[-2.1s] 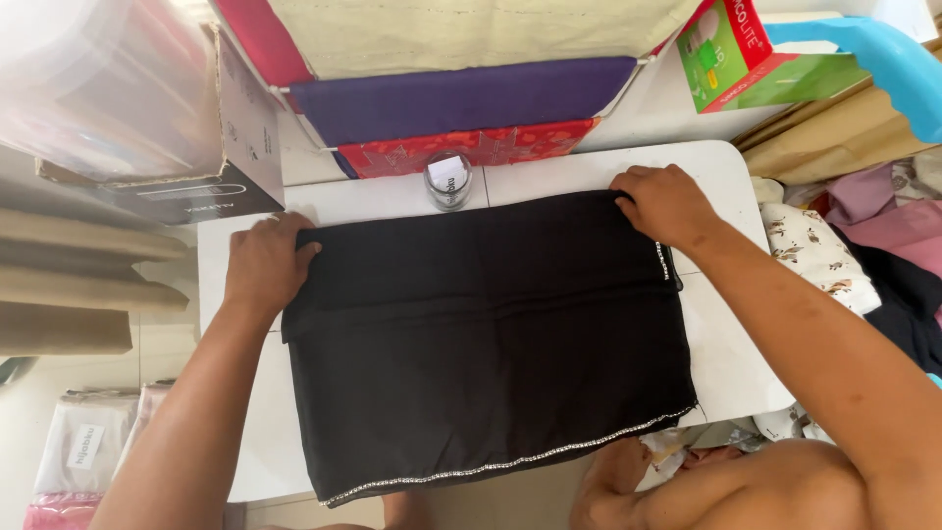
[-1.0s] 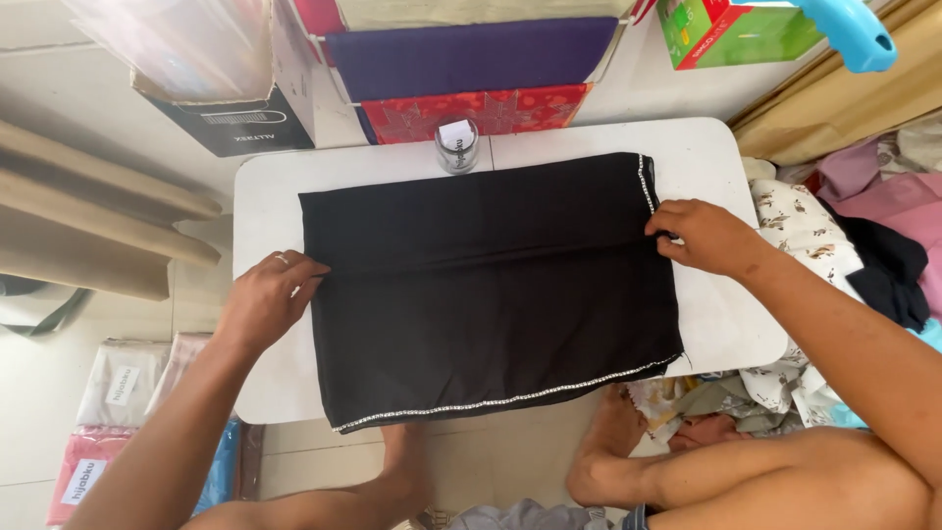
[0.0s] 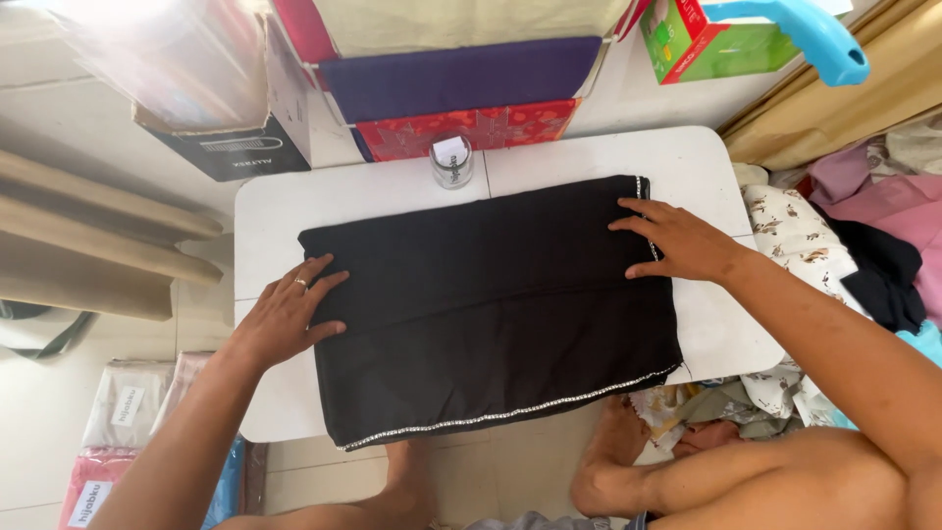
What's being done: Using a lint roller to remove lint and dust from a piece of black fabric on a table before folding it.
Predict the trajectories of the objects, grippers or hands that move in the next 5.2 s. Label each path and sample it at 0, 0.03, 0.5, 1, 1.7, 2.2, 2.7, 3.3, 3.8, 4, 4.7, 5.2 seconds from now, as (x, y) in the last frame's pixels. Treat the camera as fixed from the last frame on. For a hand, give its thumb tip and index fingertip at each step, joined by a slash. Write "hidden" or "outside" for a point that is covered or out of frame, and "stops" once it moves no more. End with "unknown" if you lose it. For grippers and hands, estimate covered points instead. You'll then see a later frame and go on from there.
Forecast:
blue lint roller: (787, 21) (787, 21) (787, 21) (767, 46) (543, 241) (367, 256) (302, 269) (608, 220) (597, 215) (499, 229) (302, 298) (588, 269)
left hand: (342, 325)/(341, 278) (343, 326)/(341, 278) (328, 328)/(335, 266) (337, 314)/(319, 269) (308, 327)/(321, 288) (263, 269)/(281, 225) (257, 263)/(270, 228) (317, 323)/(332, 266) (318, 290)/(324, 260) (286, 263)/(295, 248) (277, 292)/(280, 253) (321, 329)/(325, 263)
right hand: (626, 274)/(615, 227) (627, 274)/(616, 228) (637, 273)/(617, 218) (759, 69)/(800, 19) (580, 237)/(563, 214) (408, 243)/(379, 229) (351, 263)/(320, 246) (657, 219)/(622, 198) (637, 208)/(605, 195) (538, 217)/(510, 208) (354, 297)/(320, 279) (637, 280)/(605, 255)

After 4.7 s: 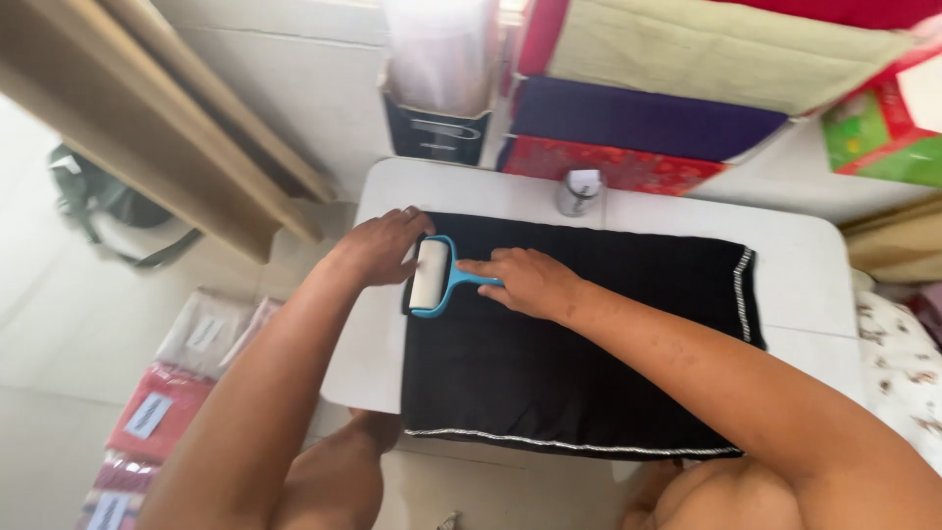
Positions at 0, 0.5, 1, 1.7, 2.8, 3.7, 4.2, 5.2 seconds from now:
blue lint roller: (445, 275) (703, 323) (748, 320) (769, 285) (526, 255) (729, 311) (533, 296) (753, 386)
left hand: (413, 265)/(425, 232) (431, 308)/(449, 251) (444, 287)/(456, 251) (455, 297)/(466, 258) (433, 273)/(449, 241) (441, 286)/(460, 278) (430, 301)/(446, 290) (440, 337)/(450, 310)
right hand: (486, 288)/(460, 264) (751, 346)/(723, 314) (801, 333)/(768, 310) (820, 292)/(788, 271) (575, 266)/(544, 240) (794, 324)/(750, 296) (573, 310)/(546, 282) (809, 409)/(771, 372)

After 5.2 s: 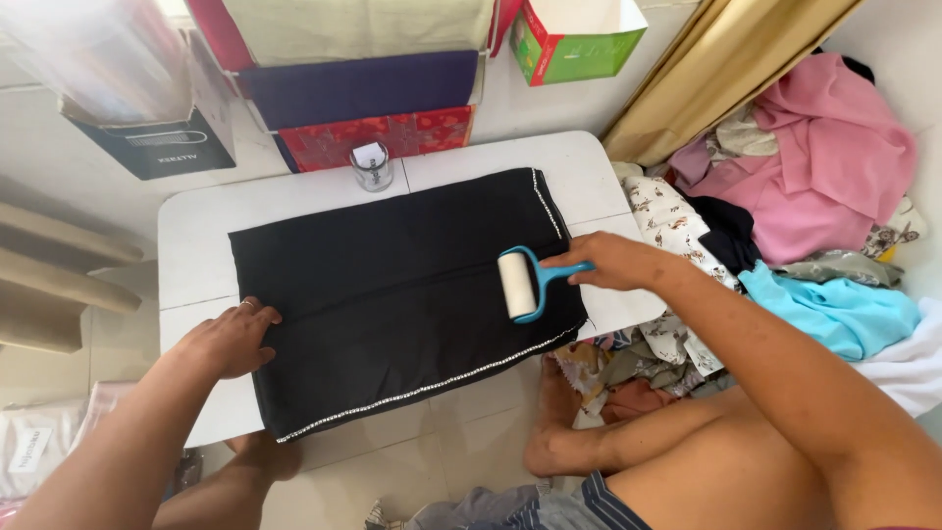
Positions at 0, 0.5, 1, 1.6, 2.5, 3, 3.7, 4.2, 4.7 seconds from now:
blue lint roller: (531, 281) (553, 273) (416, 299) (274, 338) (437, 337) (257, 380) (497, 336) (503, 296) (489, 231)
left hand: (265, 350)/(271, 322) (274, 355)/(275, 324) (228, 360)/(235, 339) (196, 330)/(217, 299) (229, 366)/(246, 308) (229, 368)/(250, 325) (266, 402)/(266, 327) (260, 375)/(257, 316) (257, 281)/(275, 244)
right hand: (573, 282)/(539, 265) (595, 275)/(567, 261) (451, 301)/(428, 288) (319, 338)/(287, 322) (475, 338)/(449, 325) (304, 379)/(268, 366) (538, 339)/(507, 326) (545, 301)/(531, 281) (511, 227)/(518, 220)

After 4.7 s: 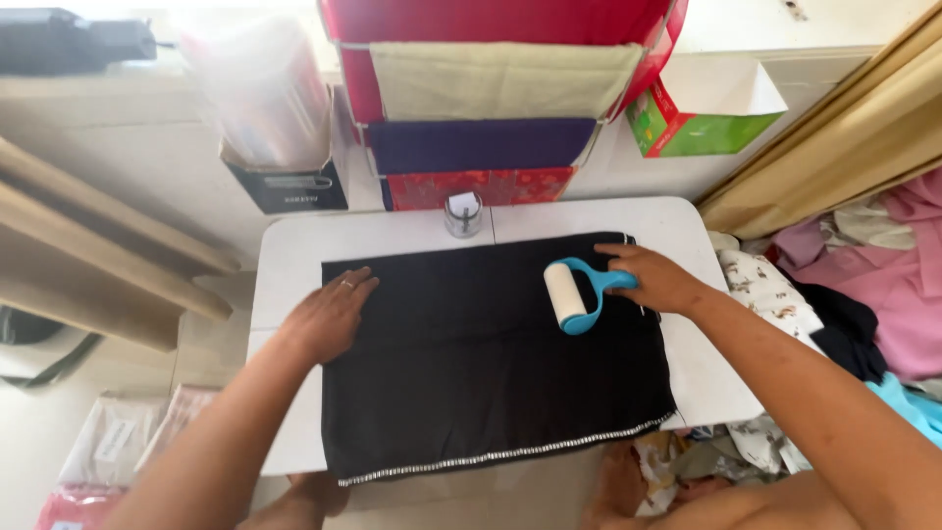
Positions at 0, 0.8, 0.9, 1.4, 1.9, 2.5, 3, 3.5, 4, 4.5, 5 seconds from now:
blue lint roller: (583, 291) (551, 307) (523, 357) (561, 389) (411, 410) (504, 402) (346, 429) (518, 374) (661, 341) (649, 350) (801, 130)
left hand: (349, 316)/(370, 281) (394, 379)/(383, 349) (381, 445)/(373, 404) (325, 478)/(343, 464) (322, 509)/(336, 464) (347, 462)/(345, 446) (293, 413)/(308, 393) (331, 448)/(341, 399) (319, 409)/(326, 360) (425, 401)/(431, 348) (441, 398)/(445, 353)
right hand: (608, 290)/(616, 283) (576, 331)/(590, 302) (554, 369)/(555, 338) (589, 397)/(581, 377) (441, 420)/(428, 396) (532, 411)/(521, 388) (376, 435)/(361, 412) (547, 384)/(538, 365) (700, 359)/(701, 331) (691, 371)/(688, 350) (857, 161)/(853, 126)

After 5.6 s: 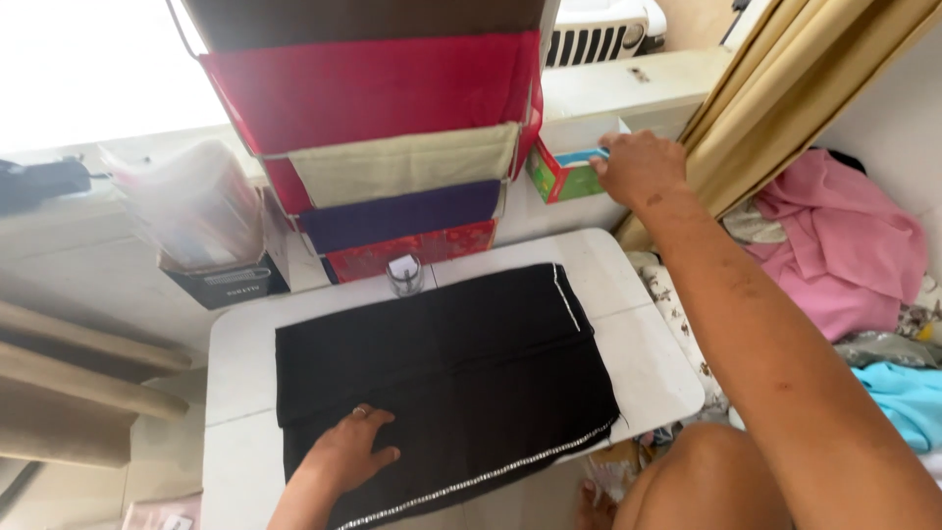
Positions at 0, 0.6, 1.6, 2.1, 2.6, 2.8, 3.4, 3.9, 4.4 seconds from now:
black fabric with beaded trim: (442, 395) (442, 395) (458, 392) (456, 392) (454, 379) (444, 367) stops
left hand: (386, 455)/(386, 418) outside/(359, 471) outside/(342, 519) outside/(328, 529) (296, 436)/(303, 422) (288, 381)/(294, 376) (292, 355)/(297, 356) (323, 349)/(331, 339) (378, 377)/(348, 345)
right hand: (596, 157)/(606, 144) (578, 455)/(560, 393) (617, 420)/(607, 415) (628, 433)/(619, 432) (604, 348)/(594, 345) (575, 310)/(568, 307) (556, 297)/(551, 297) (534, 295)/(534, 271) (514, 343)/(510, 301)

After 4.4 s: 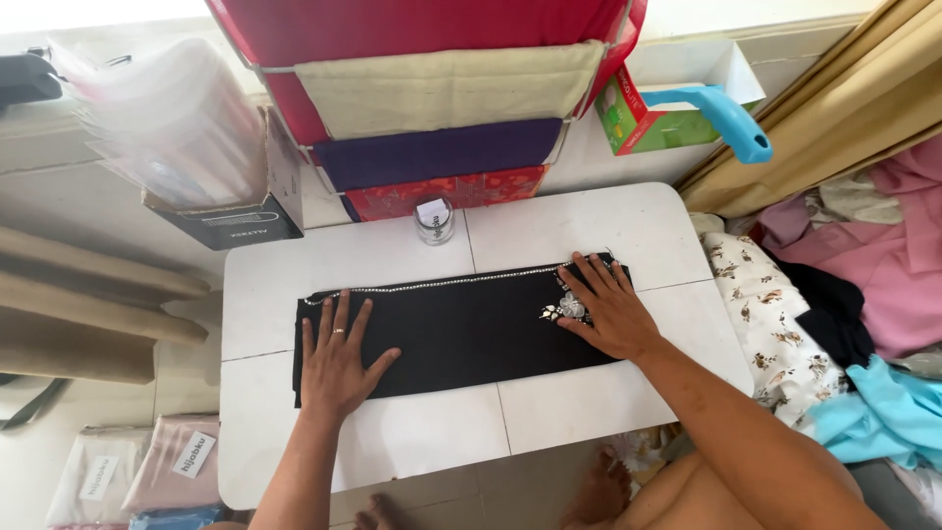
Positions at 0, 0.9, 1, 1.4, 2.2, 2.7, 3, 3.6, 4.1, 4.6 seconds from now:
blue lint roller: (701, 102) (707, 100) (712, 90) (493, 316) (359, 345) (339, 347) (479, 322) (510, 339) (353, 386) (399, 376)
left hand: (400, 347)/(368, 304) (378, 372)/(363, 325) (357, 367)/(344, 327) (322, 379)/(340, 343) (282, 364)/(293, 328) (303, 363)/(313, 335) (325, 377)/(324, 343) (321, 371)/(315, 322) (287, 372)/(300, 335) (309, 407)/(318, 349)
right hand: (557, 320)/(558, 270) (712, 128)/(742, 65) (741, 120)/(753, 83) (528, 313)/(512, 293) (385, 341)/(369, 327) (381, 346)/(356, 328) (523, 320)/(496, 302) (550, 330)/(519, 320) (390, 391)/(368, 373) (450, 380)/(419, 361)

